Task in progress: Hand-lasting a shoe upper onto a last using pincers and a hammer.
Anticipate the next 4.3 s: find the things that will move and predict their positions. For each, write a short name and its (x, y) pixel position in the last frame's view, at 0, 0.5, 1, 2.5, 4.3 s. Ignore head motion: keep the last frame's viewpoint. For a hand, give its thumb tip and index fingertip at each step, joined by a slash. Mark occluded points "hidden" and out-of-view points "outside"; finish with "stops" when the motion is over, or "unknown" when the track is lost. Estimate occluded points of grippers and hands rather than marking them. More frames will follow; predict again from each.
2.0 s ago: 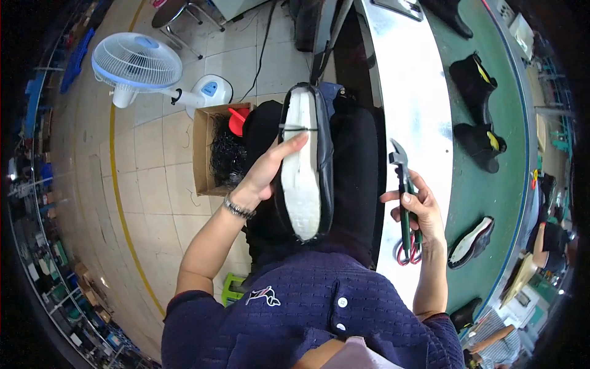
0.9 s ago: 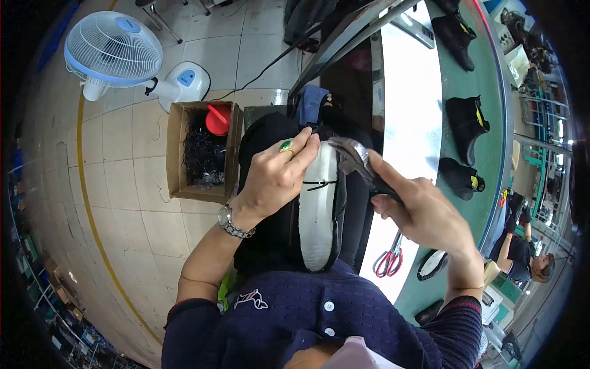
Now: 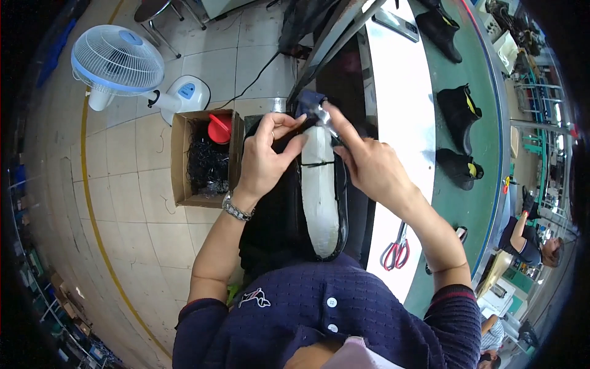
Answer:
black shoe on a last with white insole: (322, 192) (317, 188) (318, 196) (355, 214) (362, 117)
green-handled lasting pincers: (330, 127) (396, 179) (396, 194) (396, 194) (413, 167)
red-handled scissors: (398, 246) (398, 246) (398, 240) (410, 227) (406, 225)
left hand: (304, 136)/(291, 123) (297, 123)/(307, 105) (308, 120)/(314, 105) (336, 168)/(333, 142) (371, 82)/(351, 85)
right hand: (342, 153)/(333, 104) (391, 192)/(405, 176) (391, 253)/(397, 250) (405, 235)/(414, 231) (413, 177)/(414, 148)

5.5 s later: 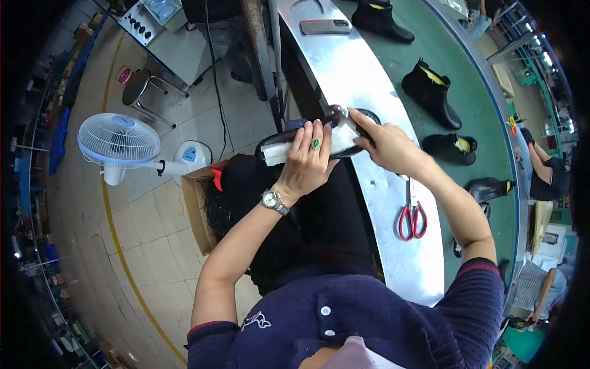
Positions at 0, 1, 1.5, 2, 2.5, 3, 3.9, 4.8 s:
black shoe on a last with white insole: (318, 140) (312, 135) (307, 136) (313, 130) (302, 131) (303, 142) (279, 193) (277, 201)
green-handled lasting pincers: (355, 129) (348, 103) (333, 106) (317, 123) (300, 117) (305, 133) (258, 210) (250, 156)
left hand: (332, 156)/(326, 125) (332, 150)/(324, 118) (331, 146)/(321, 119) (311, 147)/(302, 120) (294, 153)/(280, 121) (291, 166)/(280, 126) (270, 211)/(262, 199) (267, 185)/(275, 163)
right hand: (359, 140)/(350, 110) (352, 125)/(345, 94) (346, 130)/(336, 90) (334, 135)/(323, 94) (325, 141)/(300, 96) (326, 144)/(303, 96) (306, 214)/(278, 190) (286, 162)/(249, 146)

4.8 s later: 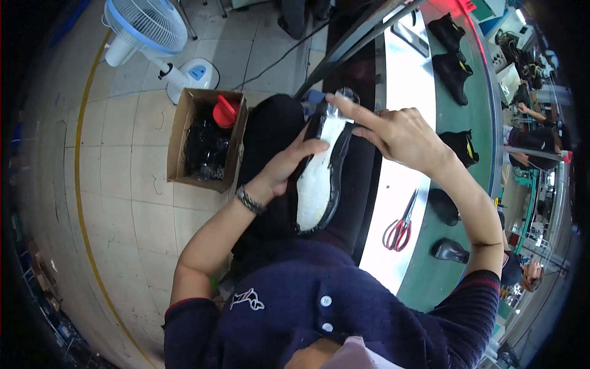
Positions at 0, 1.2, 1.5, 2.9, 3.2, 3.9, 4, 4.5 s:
black shoe on a last with white insole: (323, 166) (328, 165) (328, 165) (376, 174) (434, 258) (433, 286) stops
black shoe on a last with white insole: (443, 207) (443, 207) (443, 207) (443, 207) (443, 207) (445, 220) (446, 219) (408, 220)
green-handled lasting pincers: (350, 113) (329, 158) (326, 172) (424, 192) (424, 192) (424, 192) (424, 192) (411, 184)
left hand: (327, 146)/(328, 127) (316, 174)/(315, 149) (304, 180)/(317, 162) (343, 253)/(344, 215) (388, 268)/(394, 242) (364, 238)/(365, 224) (359, 234)/(361, 220) (373, 240)/(408, 184)
right hand: (357, 136)/(334, 99) (340, 177)/(318, 135) (339, 187)/(316, 150) (397, 219)/(370, 182) (439, 276)/(433, 256) (445, 216)/(450, 222) (451, 215)/(450, 221) (482, 224)/(474, 226)

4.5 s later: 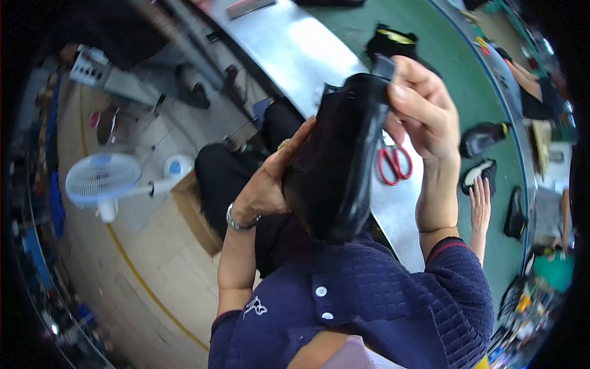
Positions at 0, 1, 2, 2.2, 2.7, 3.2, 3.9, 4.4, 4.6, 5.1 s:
black shoe on a last with white insole: (336, 157) (234, 191) (249, 163) (248, 163) (254, 166) (253, 169) (256, 165) (256, 163) (255, 167) (260, 167)
green-handled lasting pincers: (348, 111) (343, 113) (255, 114) (255, 112) (255, 124) (252, 119) (214, 108) (201, 93) (197, 113) (286, 83)
left hand: (315, 205)/(309, 126) (219, 178)/(230, 175) (214, 127)/(218, 113) (214, 127)/(217, 114) (220, 127)/(221, 116) (216, 141)/(213, 129) (219, 143)/(216, 131) (216, 141)/(211, 131) (212, 141)/(202, 138) (207, 123)/(216, 118)
right hand: (390, 85)/(393, 96) (347, 121)/(348, 105) (246, 123)/(244, 104) (239, 119)/(251, 103) (259, 143)/(244, 113) (272, 128)/(247, 109) (241, 118)/(206, 93) (230, 119)/(203, 85) (228, 122)/(194, 89) (295, 101)/(286, 70)

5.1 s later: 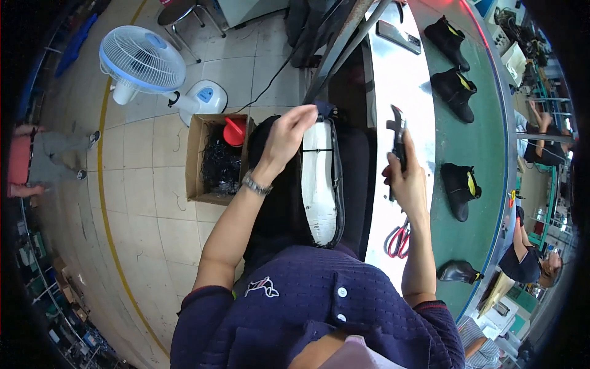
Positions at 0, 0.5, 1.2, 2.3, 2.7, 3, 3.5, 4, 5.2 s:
black shoe on a last with white insole: (321, 180) (315, 184) (321, 182) (307, 178) (334, 171) (350, 126) (350, 123) (354, 139) (362, 132)
green-handled lasting pincers: (398, 146) (396, 176) (396, 176) (396, 176) (398, 165) (411, 200) (409, 137) (400, 154) (404, 134)
red-handled scissors: (400, 236) (406, 228) (359, 221) (403, 230) (402, 235) stops
left hand: (314, 113)/(318, 112) (324, 116)/(330, 117) (313, 159)/(285, 126) (211, 142)/(196, 127) (362, 183)/(371, 158) (372, 122)/(369, 105) (374, 102)/(359, 91) (366, 157)/(376, 114) (369, 149)/(375, 119)
right hand: (389, 159)/(401, 131) (401, 230)/(412, 224) (371, 241)/(348, 236) (406, 228)/(414, 224) (390, 172)/(405, 158) (411, 194)/(411, 187) (405, 151)/(400, 122) (393, 167)/(398, 136) (404, 141)/(410, 113)

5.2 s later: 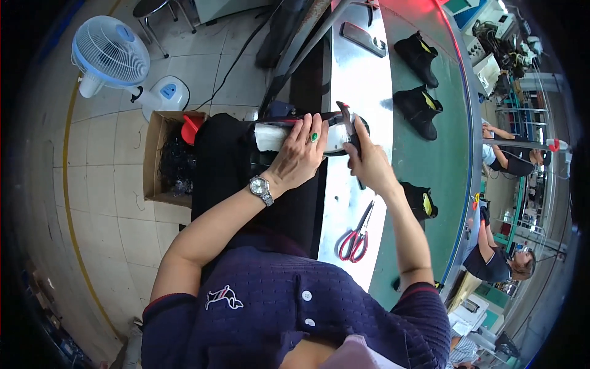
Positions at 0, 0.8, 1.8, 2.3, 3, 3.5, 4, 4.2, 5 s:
black shoe on a last with white insole: (311, 135) (310, 134) (310, 132) (303, 145) (270, 183) (277, 183) (271, 184) stops
green-handled lasting pincers: (352, 137) (342, 130) (296, 132) (340, 122) (227, 206) (234, 208) (228, 143) (223, 146) (211, 180)
left hand: (317, 152)/(323, 121) (315, 148)/(318, 126) (275, 151)/(275, 117) (266, 155)/(279, 106) (237, 192)/(235, 182) (248, 167)/(263, 152) (255, 170)/(263, 143) (255, 174)/(262, 147) (240, 183)/(254, 160)
right hand: (354, 143)/(361, 114) (337, 151)/(347, 113) (309, 152)/(315, 110) (342, 139)/(352, 110) (282, 217)/(266, 181) (281, 224)/(259, 189) (284, 147)/(257, 112) (278, 165)/(251, 129) (271, 186)/(245, 150)

